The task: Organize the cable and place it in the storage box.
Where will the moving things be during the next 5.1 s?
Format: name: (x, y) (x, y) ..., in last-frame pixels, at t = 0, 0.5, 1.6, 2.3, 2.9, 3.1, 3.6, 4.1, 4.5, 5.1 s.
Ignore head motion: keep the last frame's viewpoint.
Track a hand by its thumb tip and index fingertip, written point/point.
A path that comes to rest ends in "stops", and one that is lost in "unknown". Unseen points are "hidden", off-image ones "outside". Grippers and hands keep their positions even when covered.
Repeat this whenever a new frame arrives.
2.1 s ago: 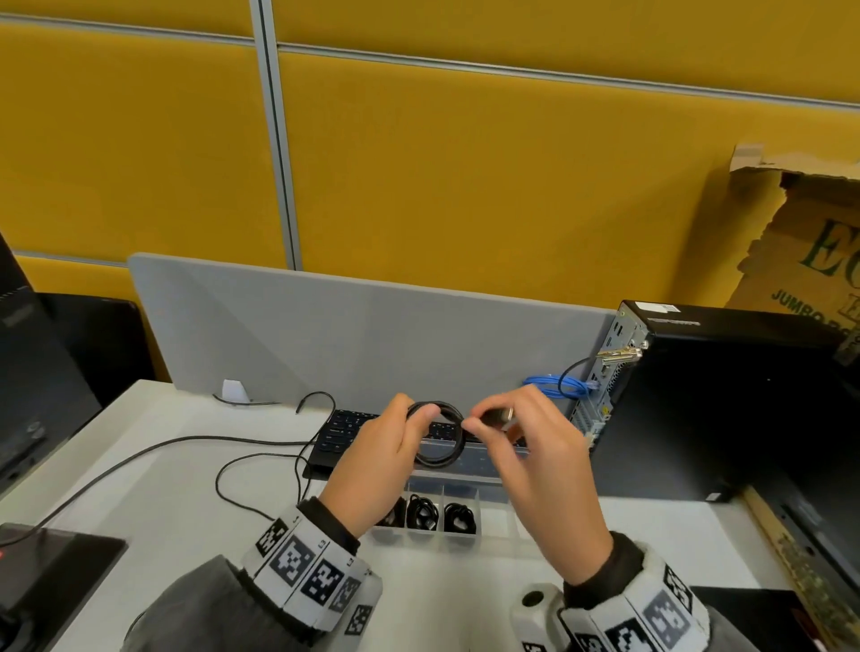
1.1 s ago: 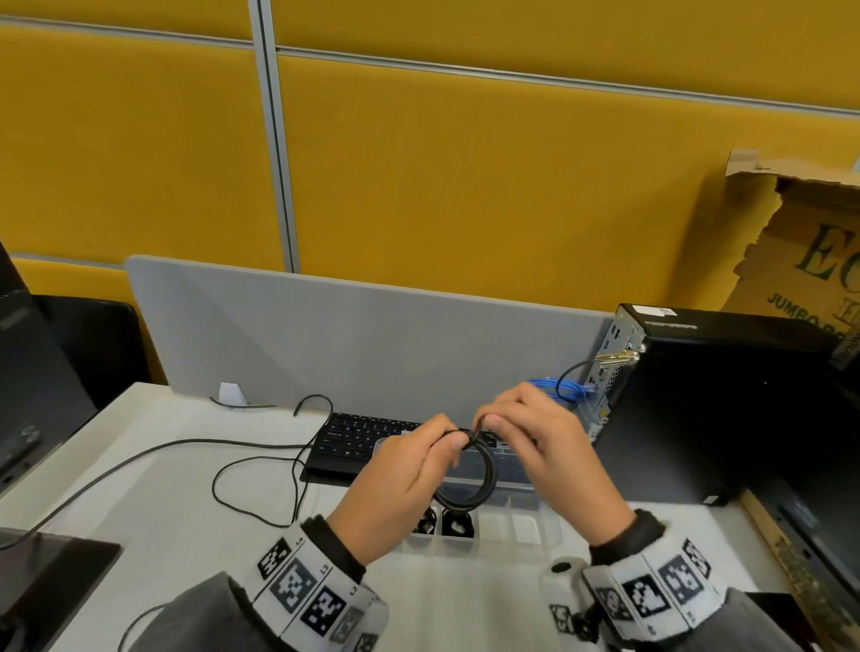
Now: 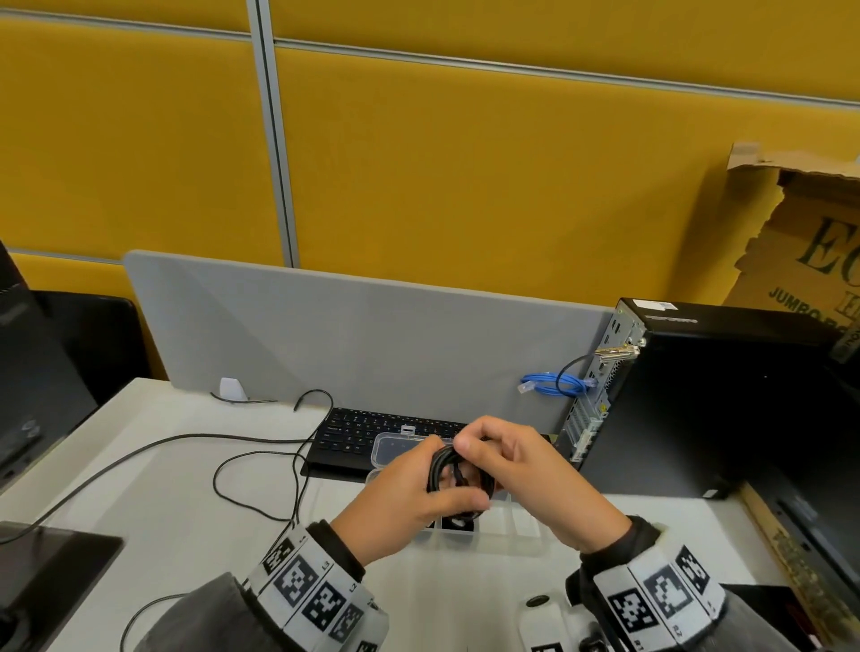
black coiled cable: (457, 480) (450, 501) (498, 495) (489, 519) stops
long black USB cable: (261, 469) (261, 469) (261, 469) (261, 469) (261, 469) (261, 469) (301, 493) (368, 442) (372, 407) (499, 424)
left hand: (493, 495)/(468, 464) (476, 540)/(474, 498) (499, 520)/(489, 500) (465, 517)/(469, 518) (466, 519)/(468, 520) (423, 494)/(429, 482) (307, 503)/(316, 518) (369, 450)/(373, 457) (337, 392)/(324, 419) (375, 424)/(341, 441)
right hand: (453, 437)/(447, 454) (438, 459)/(435, 474) (501, 482)/(502, 480) (492, 513)/(481, 492) (498, 520)/(495, 517) (486, 507)/(488, 495) (378, 510)/(365, 513) (469, 424)/(485, 441) (657, 439)/(669, 452) (607, 423)/(623, 459)

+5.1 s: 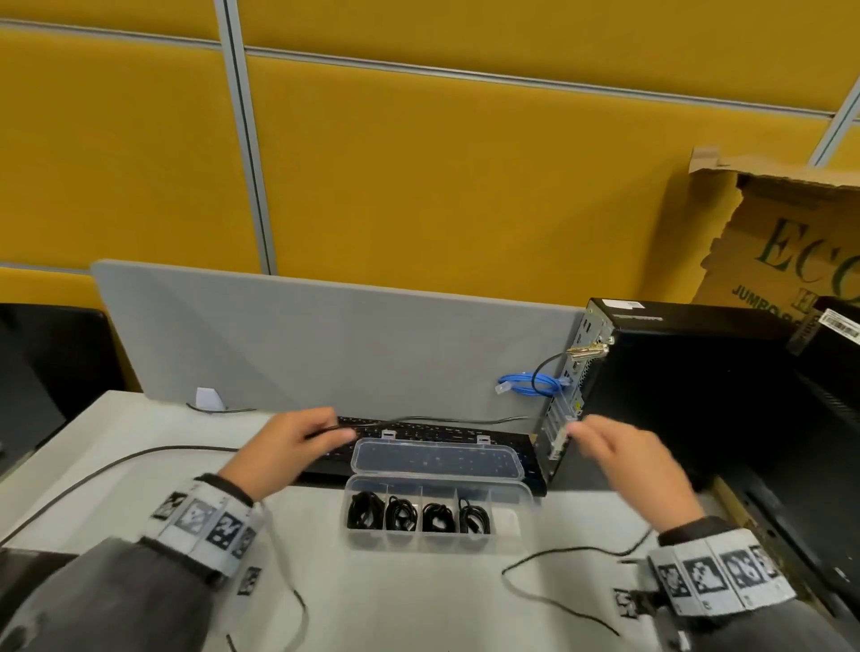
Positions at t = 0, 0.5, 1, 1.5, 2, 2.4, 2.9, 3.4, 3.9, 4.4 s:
long black USB cable: (457, 421) (470, 465) (489, 419) (499, 450) (454, 495) (444, 464) (395, 538) (411, 470) (418, 480) (286, 369)
left hand: (350, 428)/(315, 446) (460, 438)/(448, 456) (427, 429)/(407, 459) (393, 437)/(375, 469) (427, 434)/(457, 443) (388, 438)/(384, 452) (404, 416)/(419, 399) (423, 418)/(453, 427) (431, 436)/(463, 498) (249, 334)/(278, 350)
right hand: (577, 419)/(593, 453) (438, 462)/(433, 474) (495, 424)/(519, 374) (526, 436)/(515, 424) (449, 444)/(415, 432) (447, 469)/(444, 478) (388, 557)/(388, 582) (414, 517)/(397, 525) (451, 440)/(449, 451) (534, 469)/(537, 494)

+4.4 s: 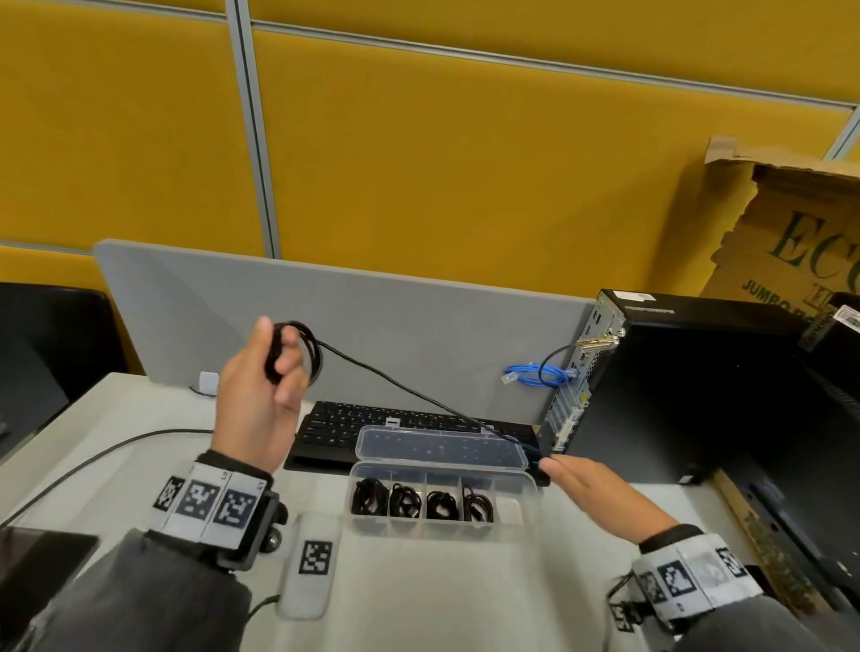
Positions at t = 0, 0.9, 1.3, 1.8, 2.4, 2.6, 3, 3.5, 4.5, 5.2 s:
long black USB cable: (296, 354) (367, 441) (374, 439) (406, 413) (427, 431) (405, 411) (409, 451) (412, 409) (411, 414) (410, 449)
left hand: (258, 317)/(289, 334) (413, 466)/(372, 467) (413, 433)/(388, 470) (400, 365)/(453, 384) (448, 425)/(469, 450) (412, 387)/(436, 384) (430, 403)/(453, 434) (411, 370)/(443, 382) (424, 396)/(426, 411) (446, 474)/(427, 475)
right hand: (542, 459)/(544, 484) (491, 456)/(508, 487) (547, 444)/(549, 418) (392, 510)/(395, 538) (449, 415)/(448, 441) (416, 474)/(424, 497) (453, 424)/(458, 433) (404, 497)/(430, 518) (456, 421)/(449, 445) (416, 452)/(412, 454)

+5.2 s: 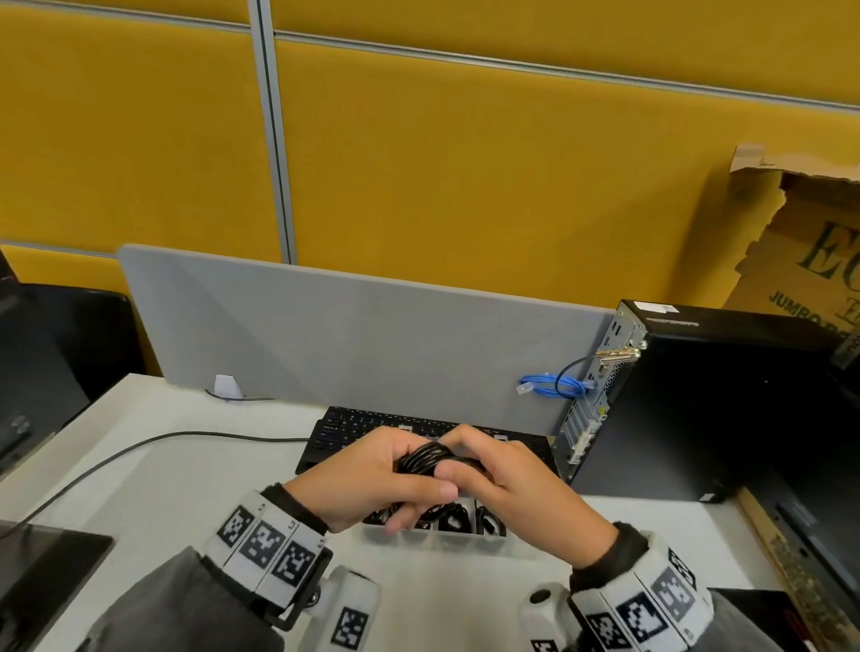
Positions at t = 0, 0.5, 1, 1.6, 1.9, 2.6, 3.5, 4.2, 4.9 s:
long black USB cable: (426, 464) (428, 460) (420, 426) (433, 416) (432, 415) (427, 423) (430, 430) (406, 398) (409, 409)
left hand: (463, 491)/(443, 491) (461, 500)/(425, 450) (414, 383)/(436, 387) (410, 375)/(448, 375) (410, 373)/(447, 375) (426, 382)/(444, 379) (425, 386)/(439, 384) (393, 361)/(396, 354) (400, 375)/(419, 377)
right hand: (432, 467)/(428, 468) (429, 470)/(424, 460) (456, 415)/(443, 424) (464, 392)/(439, 394) (460, 391)/(439, 390) (421, 431)/(424, 405) (431, 419)/(425, 416) (444, 433)/(422, 433) (430, 418)/(416, 440)

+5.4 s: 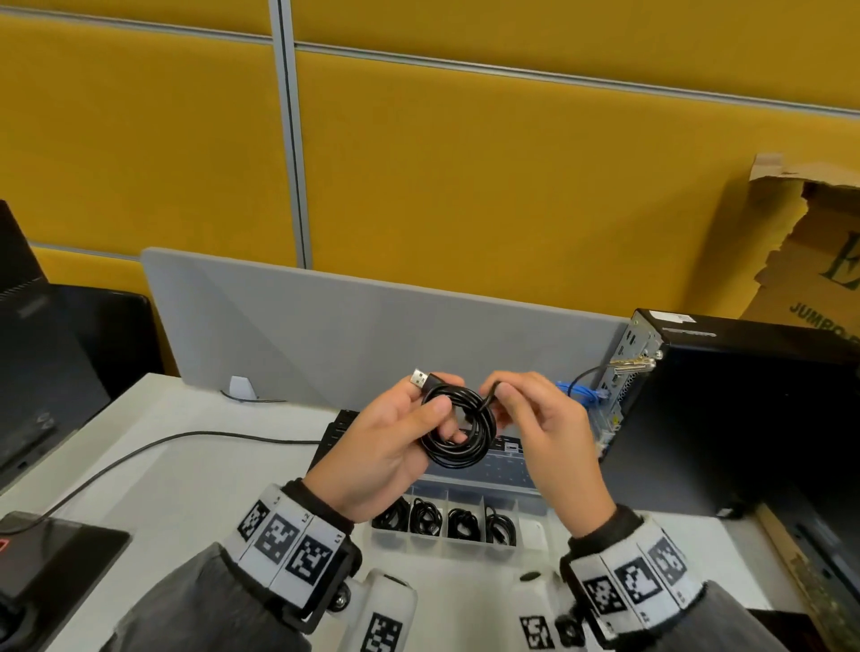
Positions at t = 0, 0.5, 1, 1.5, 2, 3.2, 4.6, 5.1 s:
long black USB cable: (457, 426) (441, 428) (439, 426) (440, 435) (433, 461) (426, 429) (447, 445) (494, 476)
left hand: (447, 399)/(461, 384) (431, 400)/(447, 388) (432, 399)/(444, 380) (443, 421)/(443, 391) (449, 442)/(460, 426) (431, 395)/(439, 400) (478, 477)/(478, 413) (524, 494)/(512, 459)
right hand: (495, 383)/(476, 392) (470, 395)/(456, 383) (448, 402)/(459, 396) (453, 411)/(441, 442) (454, 420)/(435, 457) (424, 408)/(438, 448) (454, 442)/(447, 429) (501, 469)/(488, 453)

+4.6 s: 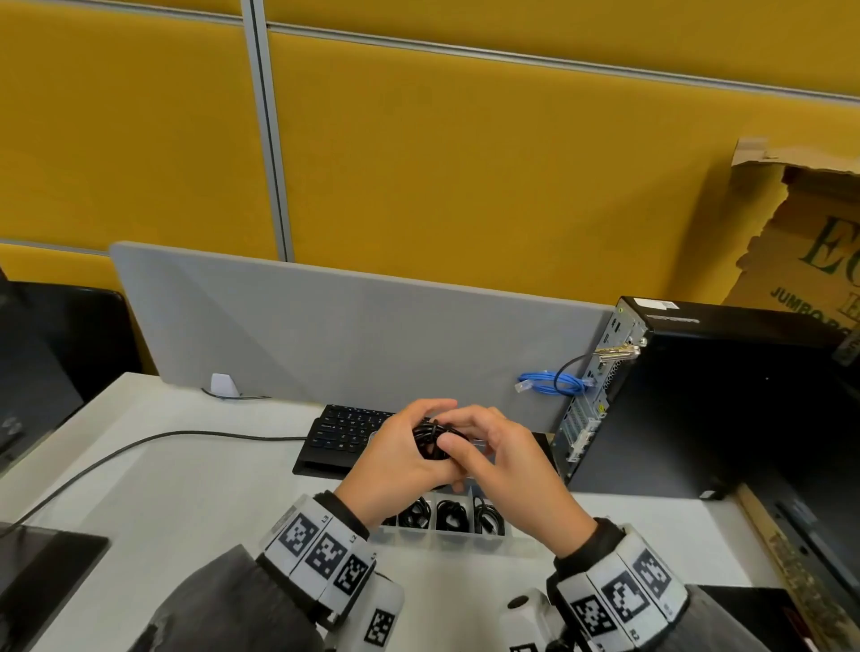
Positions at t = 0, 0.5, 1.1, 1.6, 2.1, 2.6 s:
long black USB cable: (433, 440) (482, 468) (519, 523) (516, 522) (524, 519) (531, 524)
left hand: (464, 470)/(464, 405) (512, 485)/(499, 451) (473, 525)/(475, 527) (471, 526)/(471, 527) (409, 507)/(401, 472) (399, 527)/(360, 473)
right hand: (439, 436)/(431, 423) (489, 461)/(476, 445) (527, 507)/(517, 505) (526, 510)/(517, 501) (535, 515)/(548, 496) (554, 524)/(549, 520)

